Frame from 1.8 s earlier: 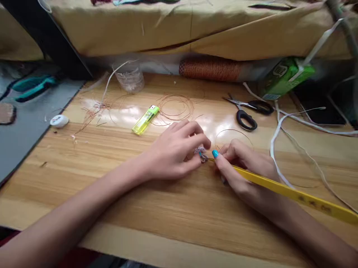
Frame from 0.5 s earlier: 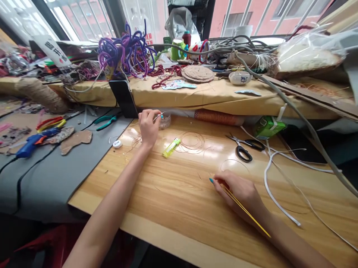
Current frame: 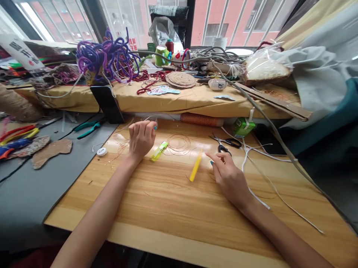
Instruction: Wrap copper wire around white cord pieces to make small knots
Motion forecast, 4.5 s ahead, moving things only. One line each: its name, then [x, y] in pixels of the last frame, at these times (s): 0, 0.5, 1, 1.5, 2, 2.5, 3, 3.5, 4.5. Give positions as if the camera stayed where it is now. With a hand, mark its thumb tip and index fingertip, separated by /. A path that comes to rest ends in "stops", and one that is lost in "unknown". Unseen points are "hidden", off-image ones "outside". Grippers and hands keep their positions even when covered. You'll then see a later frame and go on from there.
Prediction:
yellow tweezers: [196, 167] [190, 152] stops
short white cord piece: [243, 167] [244, 178] [240, 181] [232, 165] [208, 170] [195, 172] [198, 172] [205, 182] [202, 184]
left hand: [154, 130]/[157, 124] [160, 137]/[165, 131] [178, 152]/[187, 147] [193, 166]/[202, 163] [213, 176]/[214, 182] [199, 159]/[204, 157] [196, 162]/[206, 155] [199, 164]/[209, 159] [199, 164]/[202, 161]
right hand: [215, 163]/[208, 153] [251, 161]/[248, 167] [238, 162]/[243, 170] [251, 169]/[242, 168] [212, 176]/[207, 174] [197, 184]/[196, 186] [201, 175]/[194, 176] [202, 175]/[196, 169] [198, 184]/[190, 176]

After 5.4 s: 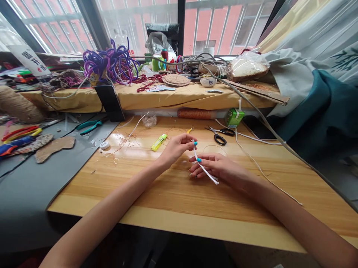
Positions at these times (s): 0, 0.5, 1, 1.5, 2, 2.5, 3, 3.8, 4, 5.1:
short white cord piece: [200, 164] [208, 160] [208, 163] [205, 161] [202, 159] [202, 160] [201, 157] [209, 163] [207, 163] [206, 167]
left hand: [199, 144]/[197, 141] [198, 153]/[207, 147] [204, 154]/[205, 155] [203, 149]/[202, 148] [198, 146]/[198, 144] [200, 147]/[201, 145] [201, 145]/[200, 146] [202, 149]/[202, 150] [200, 147]/[201, 149] [128, 105]/[114, 103]
right hand: [198, 161]/[189, 161] [203, 151]/[201, 151] [202, 154]/[202, 155] [203, 160]/[203, 164] [199, 156]/[193, 160] [199, 157]/[198, 164] [201, 156]/[195, 161] [202, 152]/[198, 153] [202, 152]/[197, 153] [198, 153]/[195, 157]

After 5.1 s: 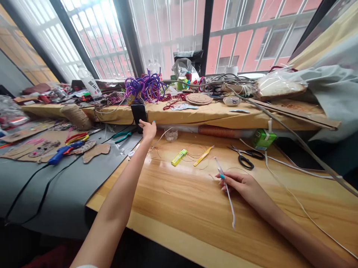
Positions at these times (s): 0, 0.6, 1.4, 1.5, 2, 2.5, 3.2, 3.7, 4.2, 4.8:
short white cord piece: [228, 192] [227, 191] [227, 191] [227, 191] [227, 190] [231, 179] [235, 177] [229, 170] stops
left hand: [154, 121]/[143, 118] [147, 119]/[135, 116] unknown
right hand: [219, 176]/[215, 178] [219, 175]/[215, 178] [219, 176]/[214, 180] [219, 176]/[214, 179] [219, 175]/[215, 180] [231, 168]/[223, 166] [228, 170]/[224, 168] [230, 170]/[225, 168] stops

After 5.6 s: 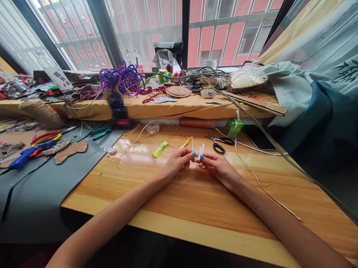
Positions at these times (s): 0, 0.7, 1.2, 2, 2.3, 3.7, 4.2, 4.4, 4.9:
short white cord piece: [200, 155] [200, 156] [200, 158] [198, 156] [196, 159] [200, 167] [202, 170] [205, 169] [207, 168]
left hand: [196, 153]/[195, 159] [196, 156]/[196, 159] [199, 159]/[196, 162] [201, 160]/[200, 157] [197, 155]/[196, 158] [196, 156]/[199, 150] [199, 160]/[201, 156] [199, 161]/[202, 157] [200, 161]/[203, 152]
right hand: [200, 158]/[195, 156] [200, 158]/[198, 160] [199, 159]/[197, 162] [198, 159]/[195, 161] [196, 162]/[193, 166] [200, 158]/[197, 165] [198, 160]/[197, 168] [199, 159]/[199, 168] [201, 157]/[196, 165]

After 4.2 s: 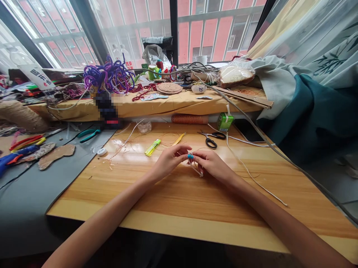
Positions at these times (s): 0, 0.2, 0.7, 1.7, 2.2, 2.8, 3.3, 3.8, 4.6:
left hand: [191, 155]/[193, 151] [191, 156]/[195, 153] [192, 156]/[195, 147] [190, 155]/[189, 154] [191, 156]/[189, 155] [191, 155]/[190, 150] [188, 153]/[189, 153] [189, 150]/[187, 156] [188, 152]/[187, 156]

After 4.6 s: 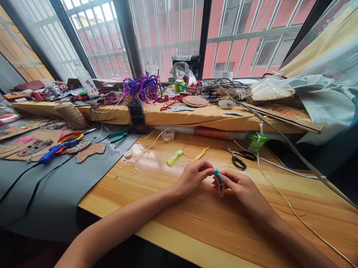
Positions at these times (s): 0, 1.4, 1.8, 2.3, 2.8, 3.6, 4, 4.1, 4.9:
left hand: [216, 170]/[214, 174] [155, 115]/[153, 109] [221, 168]/[219, 161] [217, 166]/[213, 167] [216, 165]/[212, 166] [216, 165]/[218, 164] [216, 167]/[220, 163] [216, 167]/[219, 161] [215, 167]/[216, 168]
right hand: [217, 173]/[212, 180] [213, 179]/[212, 188] [220, 171]/[219, 182] [220, 172]/[212, 174] [221, 173]/[212, 166] [219, 175]/[212, 179] [221, 172]/[214, 176] [221, 172]/[215, 176] [219, 174]/[211, 174]

